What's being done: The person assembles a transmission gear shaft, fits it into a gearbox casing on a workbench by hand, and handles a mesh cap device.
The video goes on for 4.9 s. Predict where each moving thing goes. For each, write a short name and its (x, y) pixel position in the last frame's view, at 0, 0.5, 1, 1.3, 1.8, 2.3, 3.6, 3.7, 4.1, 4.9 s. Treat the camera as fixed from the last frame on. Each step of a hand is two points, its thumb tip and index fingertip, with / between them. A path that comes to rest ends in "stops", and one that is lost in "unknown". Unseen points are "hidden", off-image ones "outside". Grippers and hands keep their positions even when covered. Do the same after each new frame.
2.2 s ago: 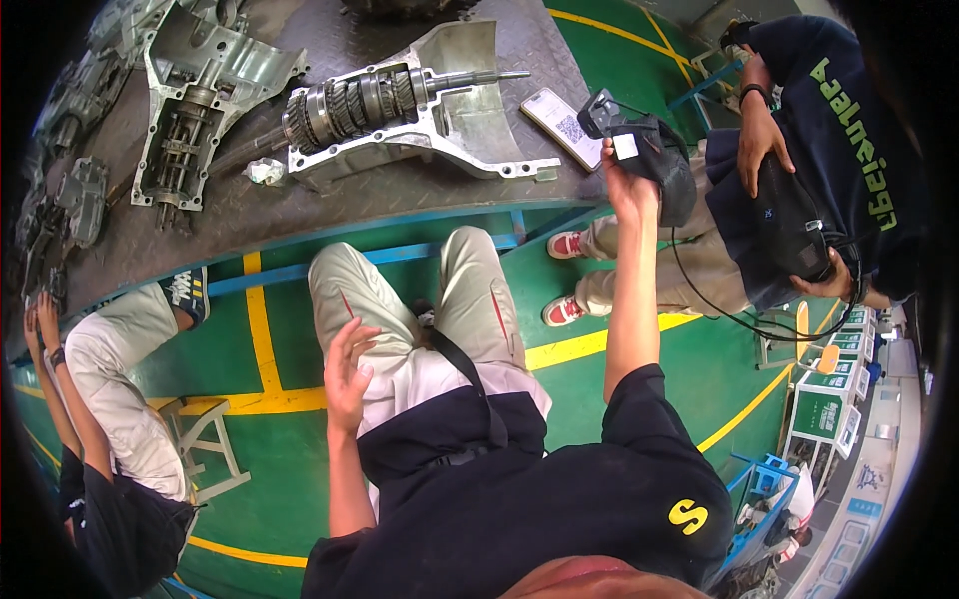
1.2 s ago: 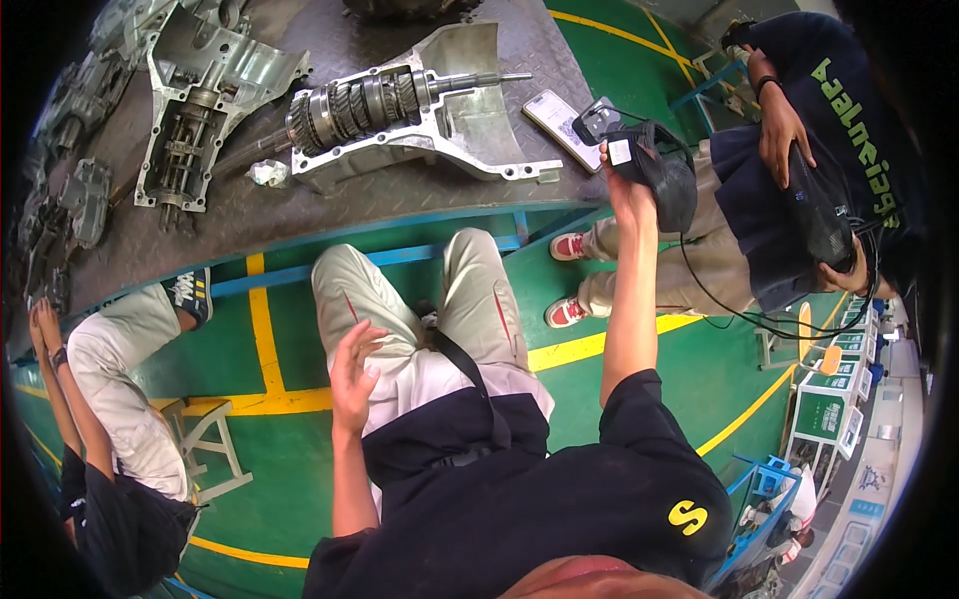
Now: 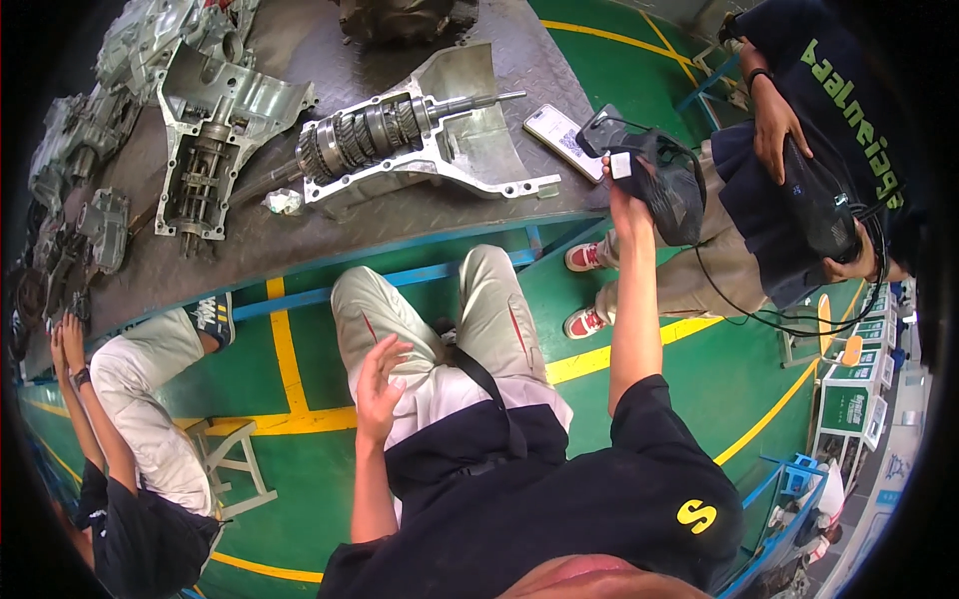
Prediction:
black mesh cap with mounted device: (659, 180) (656, 184) (650, 189) (656, 192) (665, 205) (673, 207) (705, 196) (692, 185) (720, 205) (833, 245)
left hand: (401, 381)/(392, 335) (403, 381)/(393, 336) (400, 380)/(392, 334) (395, 378)/(388, 332) (395, 379)/(387, 333) (395, 375)/(388, 329) (399, 371)/(392, 322) (395, 373)/(388, 324) (403, 371)/(396, 324) (398, 361)/(396, 312)
right hand: (637, 156)/(622, 150) (645, 168)/(632, 159) (636, 180)/(624, 171) (647, 180)/(634, 163) (664, 207)/(651, 188) (661, 203)/(646, 183) (612, 162)/(624, 143) (676, 171)/(654, 139) (672, 166)/(651, 134) (646, 239)/(613, 213)

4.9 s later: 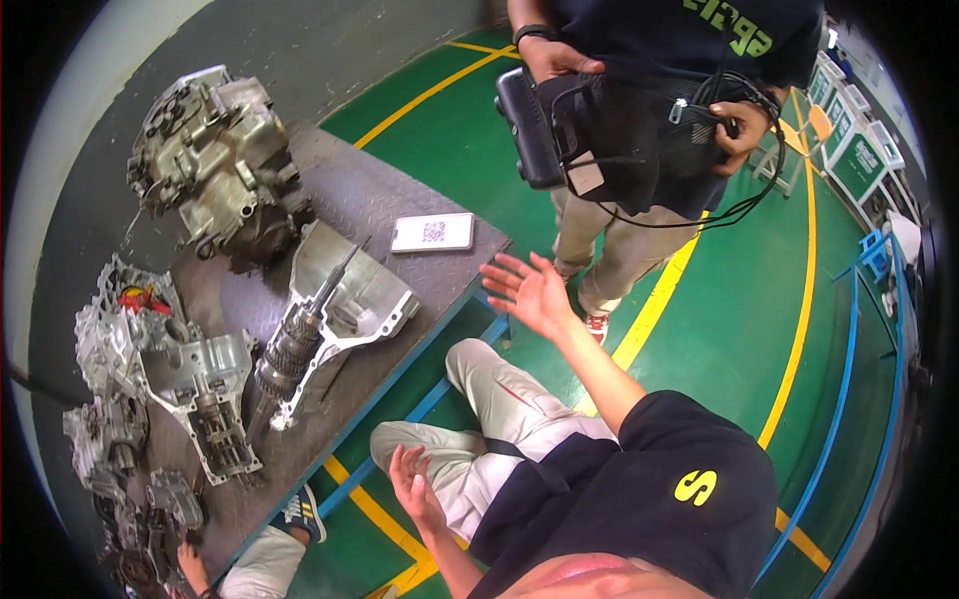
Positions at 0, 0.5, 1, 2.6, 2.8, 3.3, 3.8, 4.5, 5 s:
left hand: (420, 479)/(400, 446) (431, 460)/(407, 425) (409, 481)/(384, 444) (416, 363)/(377, 323) (414, 358)/(380, 318) (417, 352)/(367, 328) (430, 357)/(388, 322) stops
right hand: (535, 254)/(500, 255) (579, 278)/(560, 269) (574, 282)/(548, 274) (428, 342)/(397, 308) (425, 341)/(391, 302) (429, 348)/(408, 295) (434, 349)/(406, 305) stops

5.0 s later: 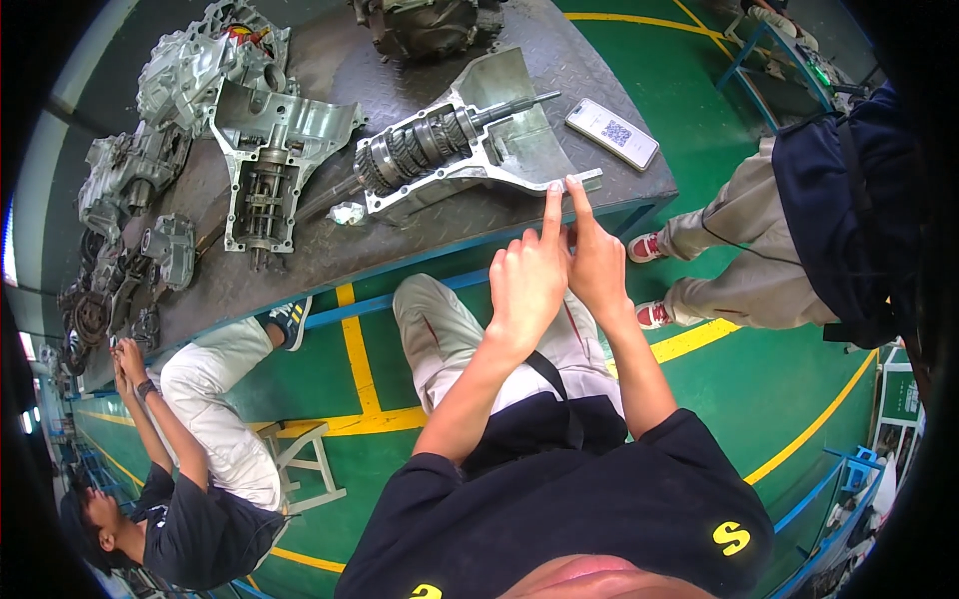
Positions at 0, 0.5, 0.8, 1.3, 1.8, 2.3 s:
left hand: (562, 239)/(551, 188) (560, 244)/(549, 192) (556, 242)/(550, 187) (554, 241)/(547, 189) (555, 240)/(546, 189) (554, 263)/(556, 208)
right hand: (566, 233)/(576, 178) (565, 238)/(578, 181) (561, 235)/(577, 177) (559, 234)/(577, 177) (559, 234)/(576, 176) (553, 248)/(584, 199)

